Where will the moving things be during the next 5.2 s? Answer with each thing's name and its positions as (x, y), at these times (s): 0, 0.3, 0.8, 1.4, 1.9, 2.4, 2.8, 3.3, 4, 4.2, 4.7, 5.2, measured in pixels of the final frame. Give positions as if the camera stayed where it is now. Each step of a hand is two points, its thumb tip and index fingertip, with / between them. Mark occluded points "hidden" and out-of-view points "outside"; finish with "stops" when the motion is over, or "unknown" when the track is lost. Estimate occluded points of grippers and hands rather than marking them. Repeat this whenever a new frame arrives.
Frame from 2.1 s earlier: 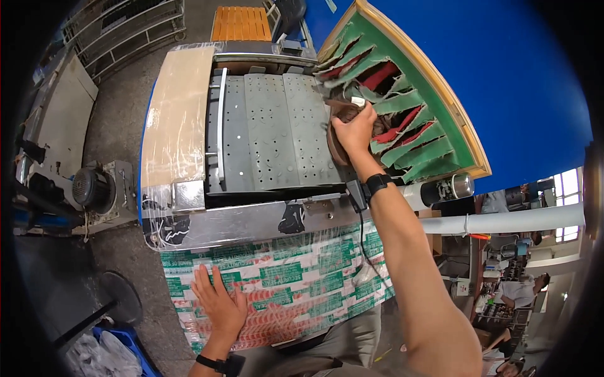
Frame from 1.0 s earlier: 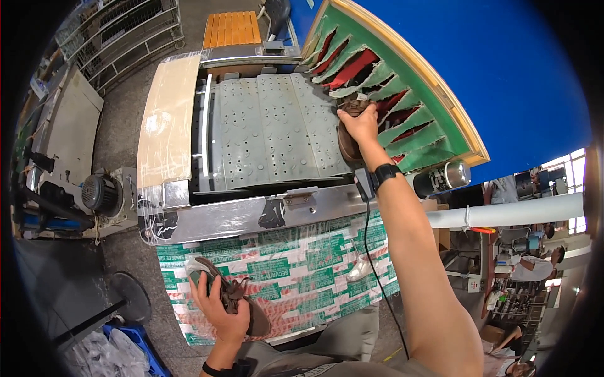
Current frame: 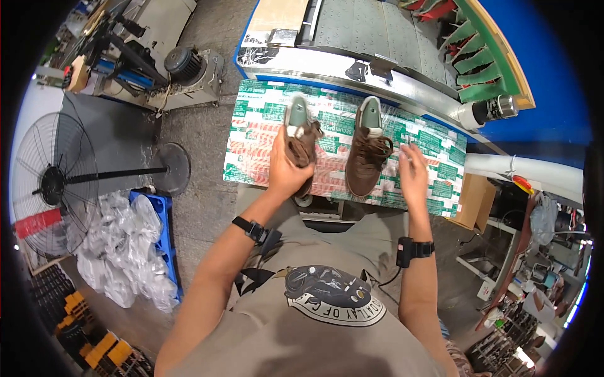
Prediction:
brown lace-up sneaker: (301, 146) (309, 151) (306, 152) (308, 154) (310, 155) (310, 154) (308, 141) (304, 154) stops
left hand: (313, 162)/(282, 127) (306, 163)/(291, 126) (307, 151)/(315, 146) (313, 147)/(318, 142) (270, 95)/(272, 93) (306, 142)/(298, 136) (311, 189)/(315, 191) (309, 138)/(297, 140) (294, 146)/(300, 139) (295, 155)/(299, 147) (291, 171)/(292, 166) (311, 169)/(312, 163)
right hand: (398, 160)/(406, 144) (417, 179)/(422, 153) (317, 160)/(324, 145) (441, 147)/(407, 118) (319, 164)/(320, 157) (319, 161)/(322, 151) (317, 160)/(323, 146) (314, 161)/(319, 153) (313, 160)/(319, 150) (316, 159)/(322, 153) (309, 166)/(308, 159) (348, 158)/(346, 153)

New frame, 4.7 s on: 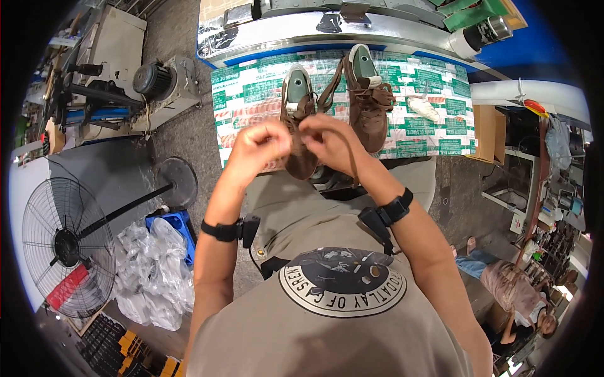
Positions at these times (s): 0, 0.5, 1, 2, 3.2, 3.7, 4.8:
pointed tool with white wrapped handle: (422, 108) (419, 110) (415, 112) (301, 158) (335, 180) (331, 180) (298, 169)
left hand: (289, 149)/(288, 144) (310, 140)/(309, 134) (292, 71)/(282, 58) (302, 88)/(285, 68) (306, 90)/(280, 67) stops
right hand: (307, 139)/(304, 131) (346, 117)/(342, 112) (420, 125)/(426, 101) (296, 171)/(300, 130) (334, 187)/(334, 142) (326, 189)/(327, 145) (293, 176)/(298, 133)

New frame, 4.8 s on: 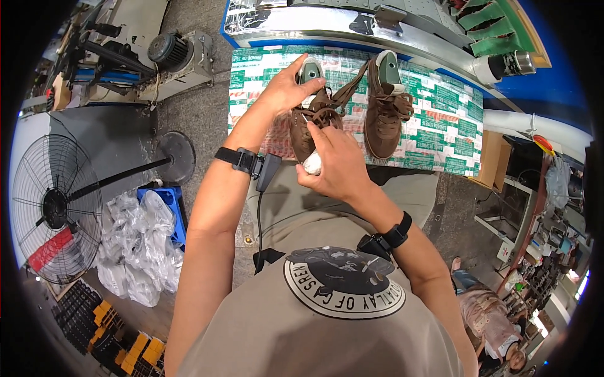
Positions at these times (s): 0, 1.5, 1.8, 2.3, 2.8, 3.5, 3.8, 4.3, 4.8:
brown lace-up sneaker: (311, 113) (310, 128) (308, 103) (309, 119) (309, 102) stops
brown lace-up sneaker: (385, 106) (385, 106) (385, 106) (385, 106) (380, 108) (393, 120) (379, 113) (403, 109) (412, 118)
pointed tool with white wrapped handle: (312, 161) (364, 209) (438, 147) (454, 149) (469, 152) stops
left hand: (327, 84)/(304, 56) (332, 84)/(315, 55) (334, 138)/(333, 133) (315, 127)/(281, 92) (301, 109)/(286, 58) (372, 101)/(370, 96) (360, 98)/(355, 97) (401, 175)/(400, 174) (396, 166)/(391, 159)
right hand: (301, 168)/(314, 125) (320, 201)/(334, 152) (415, 133)/(431, 119) (406, 128)/(429, 113) (363, 140)/(391, 123) (409, 81)/(399, 92) (402, 109)/(400, 98) (387, 114)/(388, 106) (414, 123)/(400, 129)

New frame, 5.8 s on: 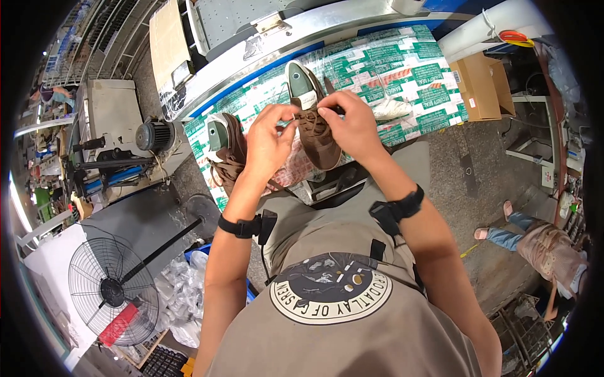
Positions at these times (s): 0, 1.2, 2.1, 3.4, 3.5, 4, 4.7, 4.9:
brown lace-up sneaker: (313, 118) (324, 113) (305, 130) (315, 120) stops
pointed tool with white wrapped handle: (392, 110) (392, 110) (392, 110) (410, 108) (451, 125) (364, 168) (402, 77) (462, 81)
left hand: (295, 125)/(297, 117) (305, 116)/(307, 111) (281, 116)/(276, 118) (289, 113)/(284, 98) (276, 107)/(277, 103) (234, 89)/(244, 83) (407, 284)/(418, 276) (326, 223)/(404, 146)
right hand: (319, 110)/(322, 105) (316, 116)/(314, 109) (268, 111)/(273, 102) (406, 118)/(411, 99) (443, 126)/(450, 117) (381, 135)/(357, 149) (430, 56)/(401, 48) (502, 52)/(435, 45)

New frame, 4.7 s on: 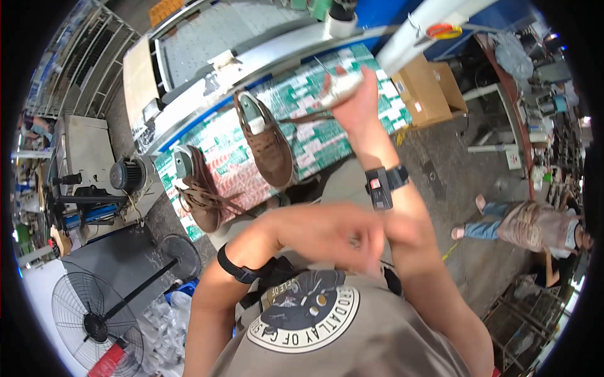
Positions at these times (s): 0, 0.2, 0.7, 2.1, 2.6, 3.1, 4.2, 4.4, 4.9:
brown lace-up sneaker: (264, 140) (264, 140) (264, 138) (267, 137) (270, 139) (269, 140) (266, 135) (272, 135) (259, 152)
pointed tool with white wrapped handle: (341, 89) (380, 78) (284, 158) (302, 181) (333, 190) (301, 172) (273, 195) (295, 192) hidden
left hand: (366, 266)/(378, 258) (233, 149)/(310, 119) (255, 129)/(253, 128) (268, 109)/(247, 105) (266, 110)/(253, 106) (265, 109)/(255, 107) (273, 121)/(256, 105) (271, 119)/(254, 103) (245, 131)/(234, 124)
right hand: (367, 67)/(342, 65) (414, 39)/(350, 49) (287, 158)/(282, 148) (299, 189)/(298, 152) (326, 201)/(326, 168) (295, 178)/(296, 145) (268, 194)/(266, 162) (282, 201)/(281, 165) (308, 136)/(317, 110)

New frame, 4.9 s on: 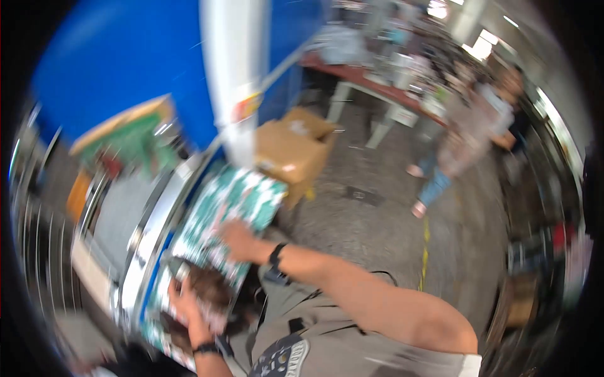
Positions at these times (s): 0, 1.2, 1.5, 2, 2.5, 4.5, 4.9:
brown lace-up sneaker: (176, 332) (177, 317) (183, 328) (176, 323) (135, 329) (108, 271) (108, 271)
brown lace-up sneaker: (204, 286) (201, 260) (216, 269) (103, 256) (94, 248) stops
left hand: (187, 276)/(177, 275) (195, 323)/(178, 323) (195, 325)/(174, 332) (201, 323)/(176, 326) (154, 329)/(147, 324) (181, 321)/(170, 320) (171, 304)/(164, 305)
right hand: (229, 252)/(222, 230) (206, 278)/(205, 255) (215, 274)/(214, 264) (103, 265)/(98, 254) (129, 247)/(119, 240) (347, 152)/(323, 140) (456, 167)/(433, 155)

